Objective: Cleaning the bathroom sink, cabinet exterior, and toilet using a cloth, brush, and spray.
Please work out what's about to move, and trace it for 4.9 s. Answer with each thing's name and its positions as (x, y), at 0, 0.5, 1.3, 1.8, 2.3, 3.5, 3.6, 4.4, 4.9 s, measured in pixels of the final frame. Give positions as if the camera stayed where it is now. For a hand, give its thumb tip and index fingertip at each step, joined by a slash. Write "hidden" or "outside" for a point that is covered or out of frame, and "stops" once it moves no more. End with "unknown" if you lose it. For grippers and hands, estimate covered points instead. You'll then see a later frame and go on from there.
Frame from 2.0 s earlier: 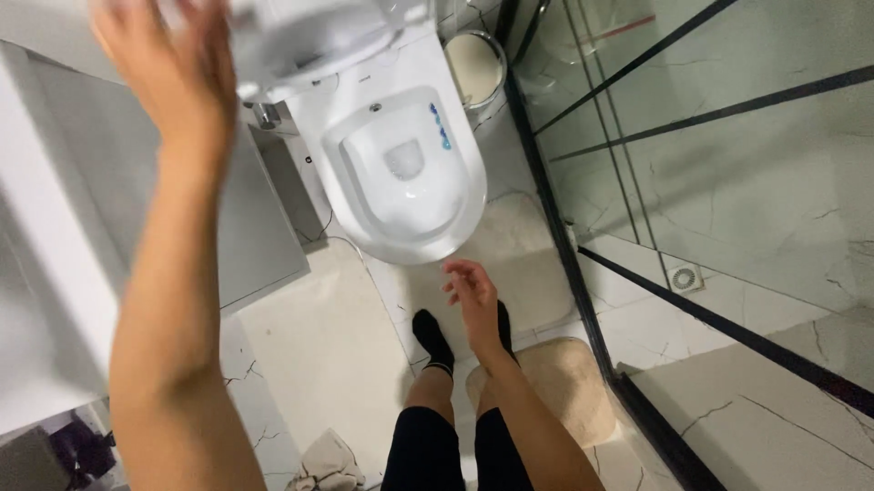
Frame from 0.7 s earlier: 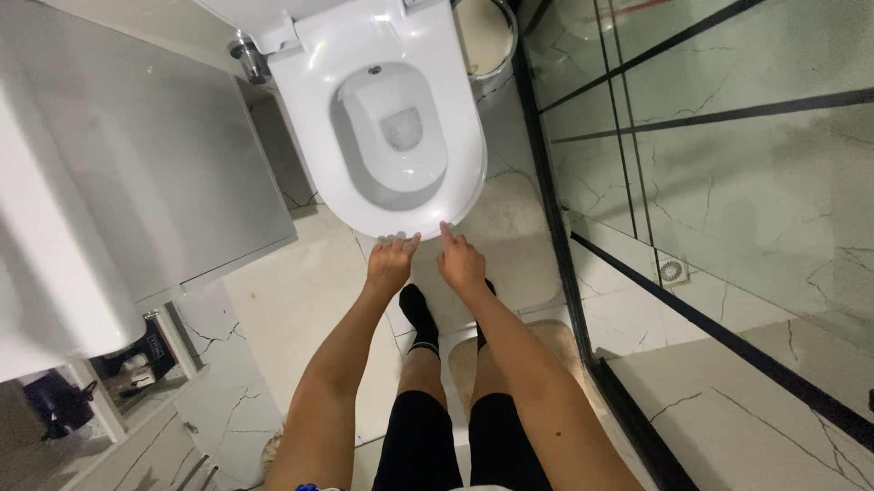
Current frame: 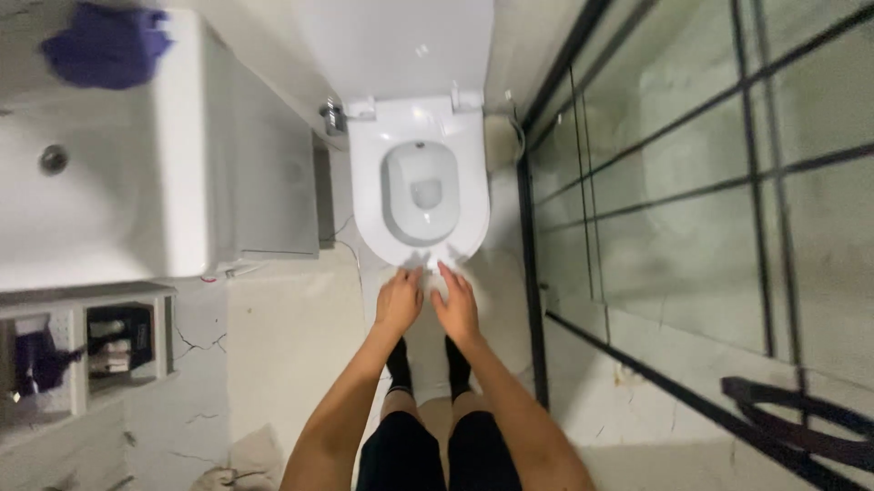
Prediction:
left hand: (418, 291)/(419, 266) (374, 353)/(358, 327) outside outside outside outside outside outside outside
right hand: (433, 290)/(439, 260) (381, 343)/(370, 318) outside outside outside outside outside outside outside

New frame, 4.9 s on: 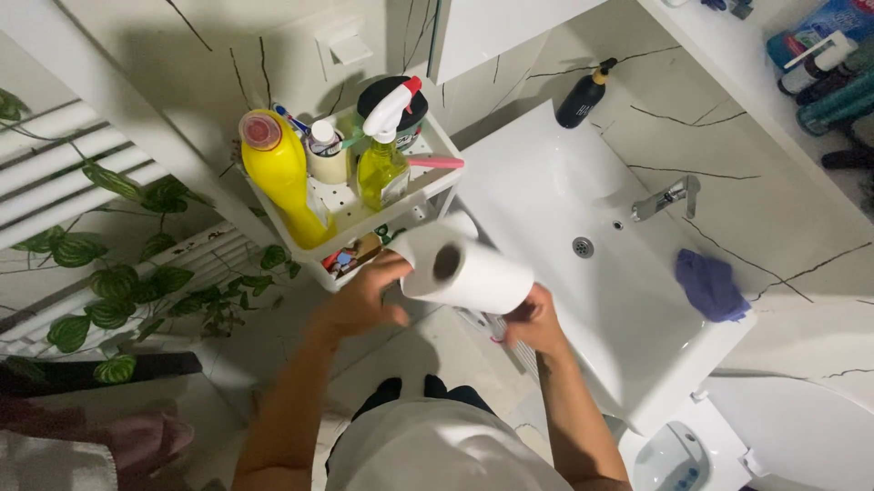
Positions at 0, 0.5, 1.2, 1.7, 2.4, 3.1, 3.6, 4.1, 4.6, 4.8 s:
toilet paper roll: (478, 277) (429, 277) (429, 245) (347, 199) (351, 198) (351, 198) (351, 198) hidden hidden hidden
wad of toilet paper: hidden hidden (285, 266) (338, 293) (460, 246) (546, 313) (532, 380) outside outside outside
yellow spray bottle with white and red trigger: (384, 154) (384, 154) (384, 154) (384, 154) (384, 154) (383, 145) (433, 230) outside outside outside
left hand: (414, 312)/(420, 273) (362, 266)/(349, 236) (282, 246)/(290, 239) (308, 270)/(311, 259) (424, 248)/(415, 222) (395, 143)/(364, 138) (438, 253)/(422, 221) outside outside outside/(774, 487)
right hand: (496, 344)/(486, 294) (452, 299)/(452, 286) (450, 273)/(450, 263) (355, 222)/(347, 202) (459, 247)/(460, 230) (550, 312)/(547, 299) (545, 385)/(540, 368) outside outside outside

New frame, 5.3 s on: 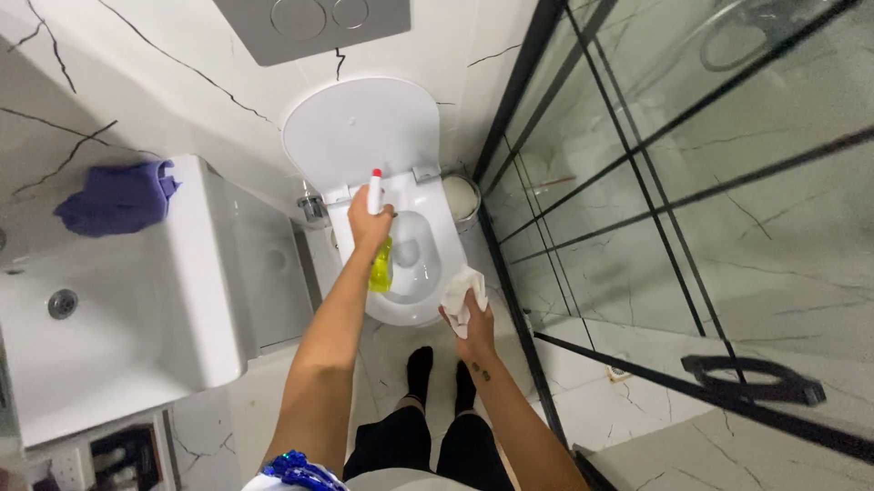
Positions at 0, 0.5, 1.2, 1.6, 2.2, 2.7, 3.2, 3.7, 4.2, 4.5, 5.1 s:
wad of toilet paper: (463, 297) (465, 296) (480, 308) (478, 307) (466, 302) (455, 300) (391, 277) (318, 110) (390, 126) (356, 181) (366, 112)
yellow spray bottle with white and red trigger: (378, 245) (360, 285) (381, 271) (382, 307) (240, 253) (140, 249) (172, 274) stops
left hand: (385, 206)/(376, 190) (360, 243)/(351, 230) (380, 235)/(365, 216) (375, 262)/(366, 249) (228, 236)/(187, 218) (118, 218)/(33, 213) (373, 286)/(358, 267) (314, 139)/(320, 116) (409, 149)/(410, 120) (373, 184)/(389, 172) (376, 135)/(385, 113)
right hand: (470, 288)/(465, 279) (470, 287)/(462, 280) (485, 298)/(473, 289) (483, 297)/(471, 288) (470, 299)/(464, 286) (461, 294)/(460, 287) (404, 279)/(404, 259) (422, 252)/(417, 237) (438, 263)/(430, 254) (438, 273)/(427, 265) (446, 277)/(434, 269)

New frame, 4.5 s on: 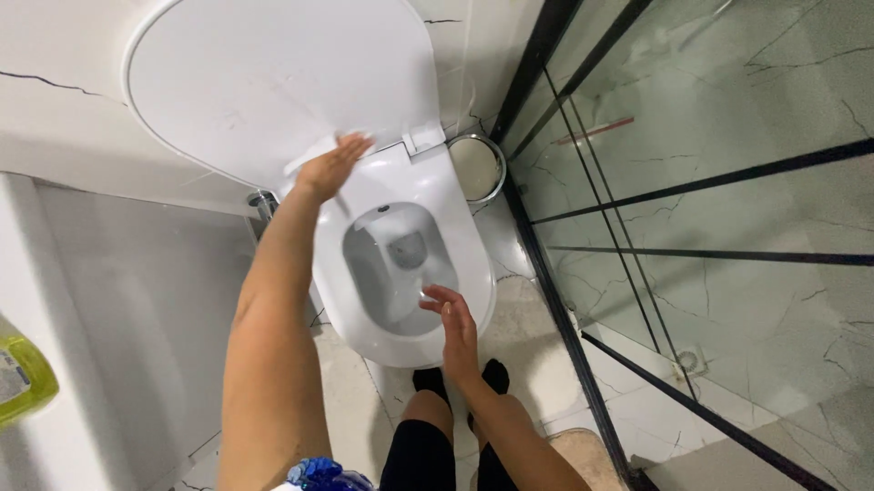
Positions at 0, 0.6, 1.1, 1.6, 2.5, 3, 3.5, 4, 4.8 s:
wad of toilet paper: (321, 157) (297, 41) (379, 123) (321, 110) (250, 192) (208, 46) (298, 177) (260, 145) (300, 207)
left hand: (347, 160)/(369, 139) (323, 83)/(331, 40) (395, 138)/(411, 110) (340, 111)/(361, 94) (276, 200)/(278, 176) (250, 88)/(265, 61) (320, 178)/(340, 165) (270, 156)/(276, 136) (299, 223)/(294, 202)
right hand: (449, 304)/(433, 288) (463, 320)/(443, 301) (466, 316)/(448, 304) (469, 316)/(450, 303) (456, 331)/(437, 319) (449, 334)/(429, 323) (451, 340)/(432, 329) (466, 347)/(445, 334) (457, 340)/(436, 331)

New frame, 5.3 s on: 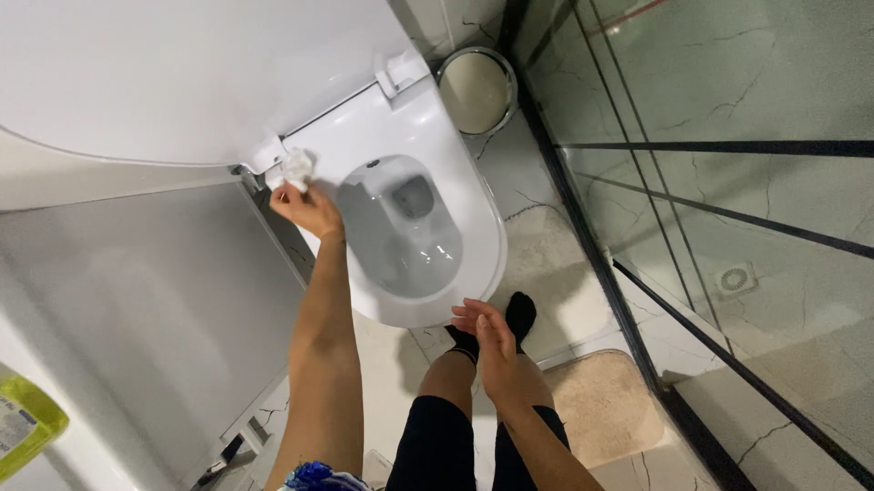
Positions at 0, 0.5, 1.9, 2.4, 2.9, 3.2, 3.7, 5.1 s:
wad of toilet paper: (291, 170) (284, 163) (370, 286) (318, 144) (318, 216) (355, 284) (359, 167) (397, 79)
left hand: (309, 188)/(295, 178) (279, 172)/(263, 163) (400, 317)/(407, 311) (349, 164)/(367, 156) (311, 222)/(312, 211) (351, 293)/(349, 276) (356, 188)/(356, 171) (397, 100)/(399, 79)
right hand: (484, 317)/(465, 303) (513, 312)/(489, 301) (522, 344)/(498, 333) (505, 348)/(485, 337) (508, 355)/(486, 343) (512, 368)/(487, 357) (527, 361)/(504, 349) (440, 236)/(429, 222)

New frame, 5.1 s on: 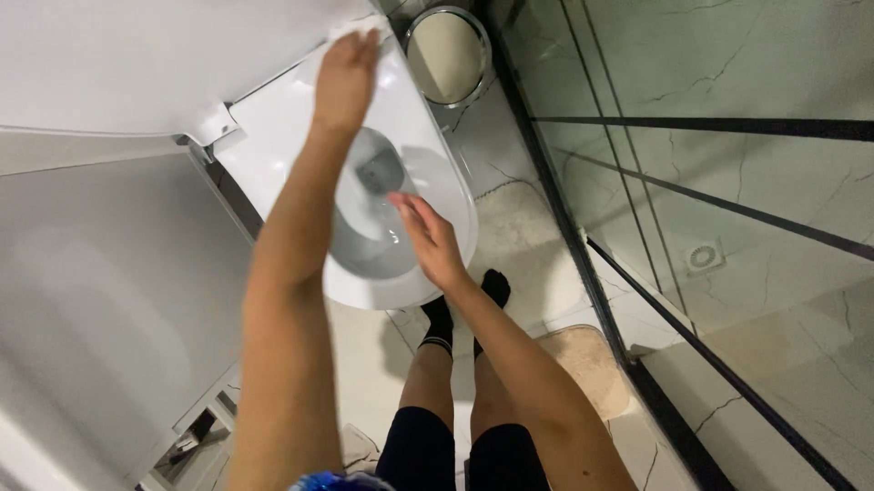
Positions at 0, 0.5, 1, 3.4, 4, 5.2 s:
white toilet lid: (150, 55) (150, 55) (150, 55) (195, 97) (345, 185) (335, 239)
wad of toilet paper: (362, 30) (334, 38) (219, 115) (104, 158) (434, 312) (90, 461)
left hand: (363, 55)/(365, 30) (354, 59)/(352, 46) (226, 146)/(215, 113) (91, 152)/(7, 103) (427, 314)/(431, 298) (31, 488)/(30, 487)
right hand: (407, 209)/(396, 194) (416, 227)/(400, 218) (404, 244)/(388, 237) (437, 294)/(417, 285) (442, 294)/(446, 282) (376, 370)/(367, 353)

